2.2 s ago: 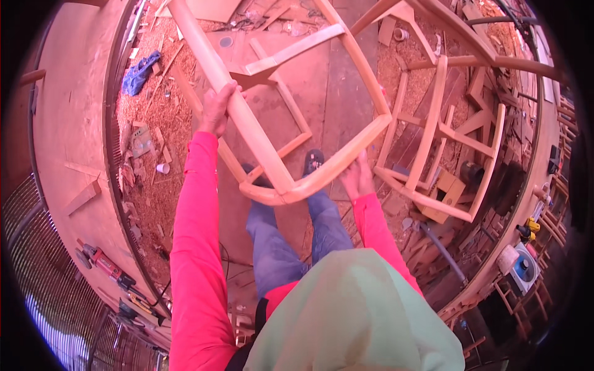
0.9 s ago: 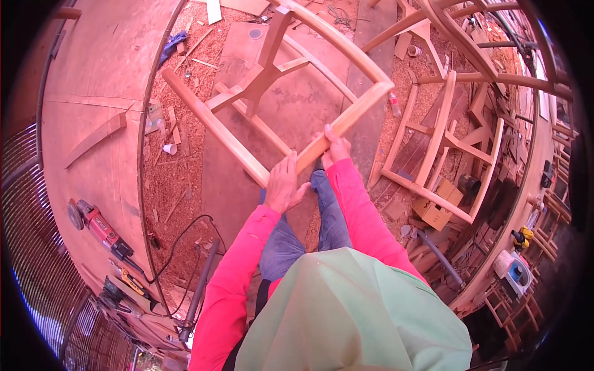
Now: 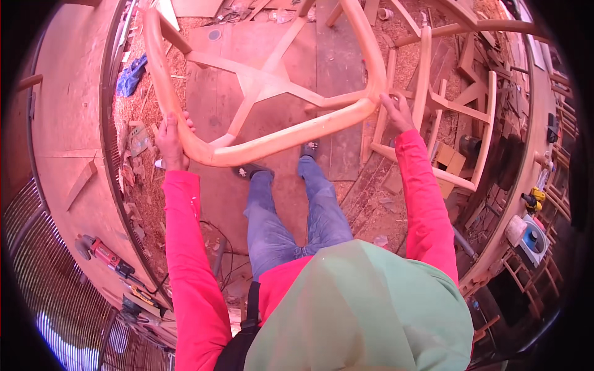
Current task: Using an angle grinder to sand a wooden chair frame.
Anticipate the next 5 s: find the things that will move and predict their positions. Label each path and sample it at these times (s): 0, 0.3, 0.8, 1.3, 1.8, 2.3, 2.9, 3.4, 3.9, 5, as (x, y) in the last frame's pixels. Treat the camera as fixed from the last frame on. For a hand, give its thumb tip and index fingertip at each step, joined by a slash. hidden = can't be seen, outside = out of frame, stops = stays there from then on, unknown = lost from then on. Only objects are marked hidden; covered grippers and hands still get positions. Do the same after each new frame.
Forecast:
wooden chair frame: (263, 82) (262, 82) (242, 92) (243, 90) (243, 92) (244, 94) (244, 93) (243, 95) (241, 89) (247, 107)
left hand: (173, 115)/(182, 116) (176, 129)/(178, 130) (194, 120)/(189, 107) (252, 105)/(244, 84) (233, 116)/(239, 93) (228, 125)/(232, 103) (240, 131)/(251, 111) (241, 135)/(249, 125) (233, 154)/(226, 150) (236, 191)/(230, 177)
right hand: (382, 93)/(395, 92) (353, 62)/(364, 59) (313, 115)/(330, 111) (319, 116)/(335, 111) (320, 115)/(336, 109) (320, 114)/(336, 110) (317, 111)/(334, 106) (314, 112)/(333, 108) (313, 109)/(332, 108) (336, 134)/(323, 134)

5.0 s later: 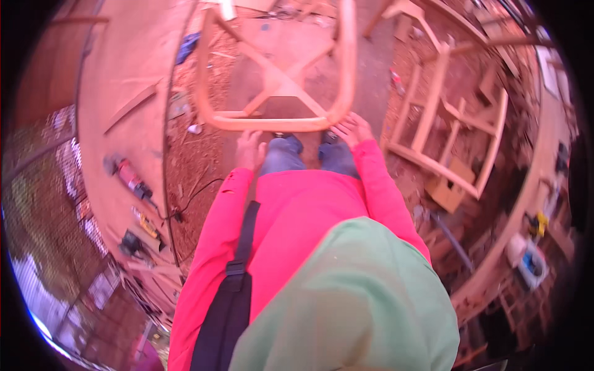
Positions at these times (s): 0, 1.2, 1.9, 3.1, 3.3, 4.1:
wooden chair frame: (283, 80) (252, 91) (263, 81) (305, 54) (309, 59) (293, 46)
left hand: (261, 145)/(258, 133) (247, 206)/(248, 204) (240, 114)/(227, 104) (236, 39)/(248, 39) (232, 56)/(234, 58) (243, 91)/(233, 81)
right hand: (350, 111)/(340, 113) (256, 125)/(258, 108) (274, 93)/(274, 75) (274, 81)/(285, 62) (276, 79)/(287, 65) (280, 65)/(277, 52)

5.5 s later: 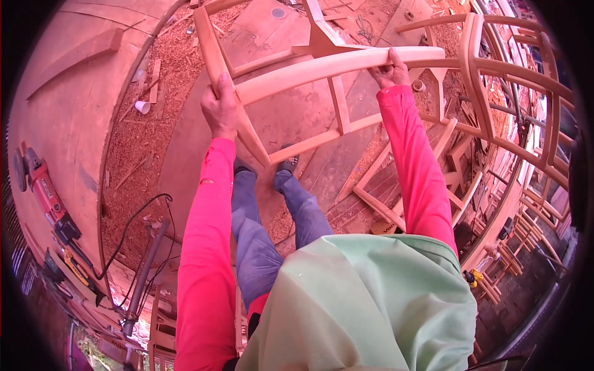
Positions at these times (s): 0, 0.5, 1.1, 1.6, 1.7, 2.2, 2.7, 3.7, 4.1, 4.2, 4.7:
wooden chair frame: (325, 46) (330, 66) (327, 51) (327, 49) (316, 50) stops
red angle grinder: (46, 195) (46, 195) (46, 195) (46, 195) (46, 195) (46, 195) (46, 195) (50, 176) (57, 249) (95, 295) (264, 273)
left hand: (222, 74)/(228, 88) (242, 96)/(238, 104) (246, 82)/(242, 88) (240, 86)/(237, 94) (231, 111)/(227, 118) (251, 283)/(246, 285) (226, 273)/(224, 275) (74, 180)/(57, 194) (85, 259)/(81, 256) (130, 303)/(118, 290) (278, 287)/(266, 271)
right hand: (389, 49)/(385, 51) (364, 85)/(358, 86) (355, 92)/(356, 90) (335, 100)/(333, 104) (324, 120)/(323, 121) (367, 190)/(370, 189) (305, 84)/(305, 86) (351, 159)/(346, 159) (335, 181)/(333, 178) (333, 180)/(332, 176) (320, 248)/(323, 245)

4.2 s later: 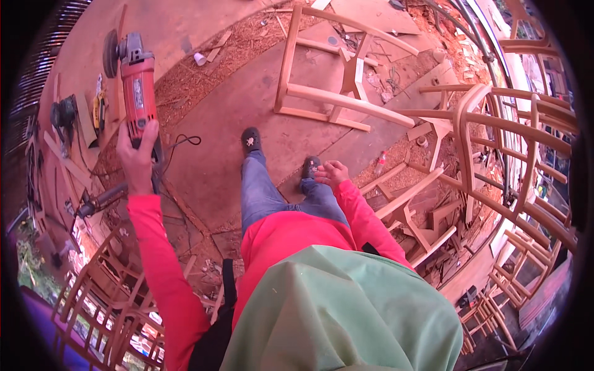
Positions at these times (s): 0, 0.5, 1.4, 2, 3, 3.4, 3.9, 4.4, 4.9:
red angle grinder: (138, 93) (251, 175) (314, 133) (330, 125) (346, 129) (349, 134) (322, 131) (306, 127) (329, 127)
left hand: (152, 120)/(145, 115) (252, 197)/(248, 186) (308, 156)/(305, 138) (287, 94)/(279, 83) (290, 109)/(289, 101) (284, 112)/(282, 99) (264, 102)/(267, 98) (251, 106)/(253, 102) (286, 108)/(287, 100)
right hand: (323, 162)/(323, 162) (289, 228)/(292, 228) (317, 151)/(300, 127) (335, 138)/(322, 117) (345, 137)/(337, 123) (352, 143)/(340, 126) (312, 140)/(315, 126) (295, 140)/(301, 125) (317, 136)/(320, 129)

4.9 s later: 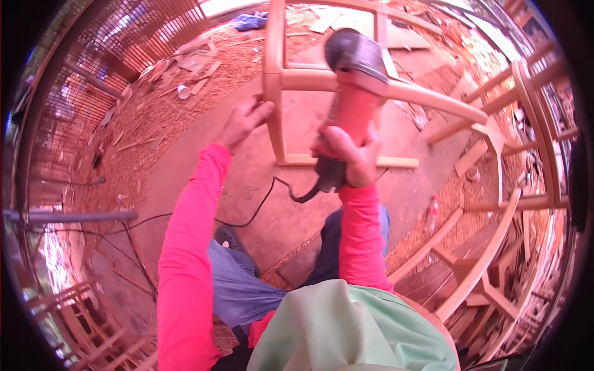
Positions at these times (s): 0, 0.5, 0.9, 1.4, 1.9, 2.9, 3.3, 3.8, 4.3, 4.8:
red angle grinder: (353, 107) (376, 108) (367, 109) (355, 106) (350, 110) (357, 116) (357, 115) (360, 117) (364, 115) (365, 110)
left hand: (268, 104)/(273, 99) (276, 79)/(278, 77) (275, 80)/(277, 78) (279, 96)/(276, 85) (273, 104)/(269, 95) (262, 94)/(268, 97) (259, 95)/(265, 101) (260, 101)/(266, 99) (265, 100)/(270, 96) (277, 93)/(274, 95)
right hand: (329, 130)/(335, 122) (359, 127)/(354, 125) (352, 124)/(350, 123) (340, 122)/(337, 122) (336, 122)/(330, 125) (342, 125)/(338, 126) (341, 120)/(338, 118) (346, 121)/(342, 121) (355, 122)/(347, 128) (357, 121)/(351, 125)

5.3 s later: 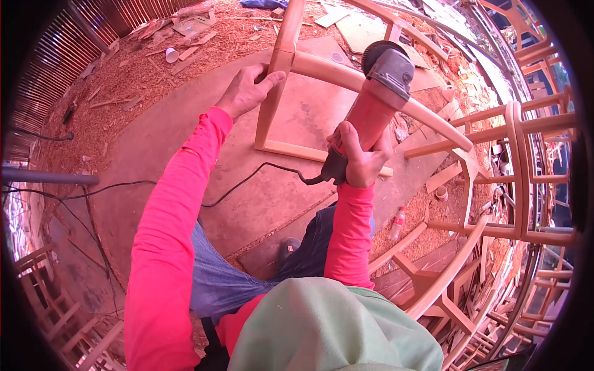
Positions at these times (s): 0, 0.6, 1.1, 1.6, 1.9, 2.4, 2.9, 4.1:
red angle grinder: (373, 111) (371, 123) (382, 164) (355, 158) (336, 152) (340, 151) (341, 131) (358, 146)
left hand: (284, 74)/(280, 76) (282, 77)/(279, 77) (288, 87)/(287, 79) (295, 108)/(294, 87) (295, 111)/(296, 88) (281, 97)/(278, 81) (325, 156)/(331, 147) (305, 206)/(321, 163)
right hand: (346, 122)/(357, 117) (343, 133)/(354, 130) (370, 177)/(362, 166) (349, 176)/(349, 157) (321, 165)/(322, 165) (311, 165)/(323, 159) (315, 150)/(330, 137) (346, 148)/(342, 146)

